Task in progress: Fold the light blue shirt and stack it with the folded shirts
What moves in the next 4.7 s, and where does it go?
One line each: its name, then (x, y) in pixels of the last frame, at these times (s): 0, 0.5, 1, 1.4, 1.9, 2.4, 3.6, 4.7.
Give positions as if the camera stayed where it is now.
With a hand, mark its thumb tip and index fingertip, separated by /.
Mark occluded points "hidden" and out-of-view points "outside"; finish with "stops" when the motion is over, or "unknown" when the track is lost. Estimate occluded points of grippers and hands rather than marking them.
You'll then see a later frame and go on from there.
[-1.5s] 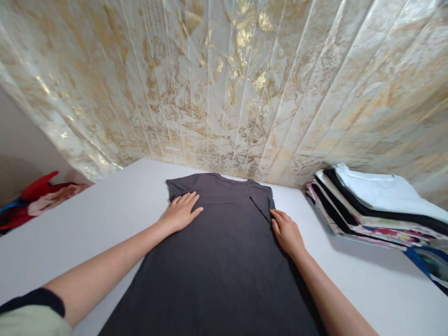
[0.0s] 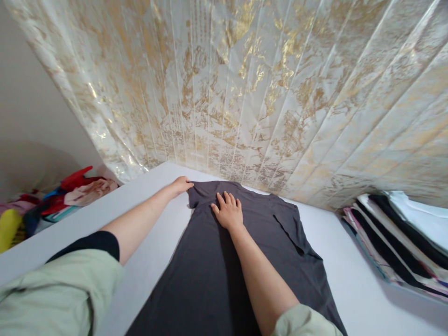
left hand: (194, 185)/(191, 187) (197, 185)/(196, 185) (215, 186)/(217, 177) (206, 206)/(208, 197) (198, 207)/(205, 207) (199, 206)/(206, 207) (212, 205)/(210, 206) (214, 208)/(215, 206)
right hand: (213, 204)/(218, 194) (203, 211)/(207, 198) (205, 210)/(207, 202) (213, 208)/(213, 210) (233, 202)/(228, 201) (221, 191)/(219, 188) (225, 195)/(221, 191) (257, 215)/(252, 208)

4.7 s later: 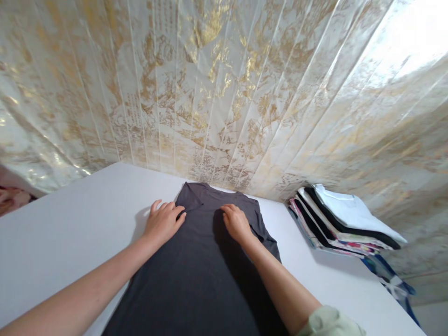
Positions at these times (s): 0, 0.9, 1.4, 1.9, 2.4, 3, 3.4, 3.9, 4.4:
left hand: (183, 213)/(184, 211) (199, 198)/(196, 192) (204, 202)/(199, 193) (204, 203)/(199, 193) (205, 202)/(200, 193) (218, 290)/(222, 260) (209, 267)/(212, 247) (180, 301)/(181, 263) (182, 331)/(186, 281)
right hand: (226, 214)/(221, 209) (245, 218)/(247, 208) (218, 205)/(219, 196) (212, 211)/(215, 200) (236, 307)/(226, 275) (237, 255)/(238, 234) (221, 261)/(222, 238) (267, 307)/(269, 274) outside/(256, 296)

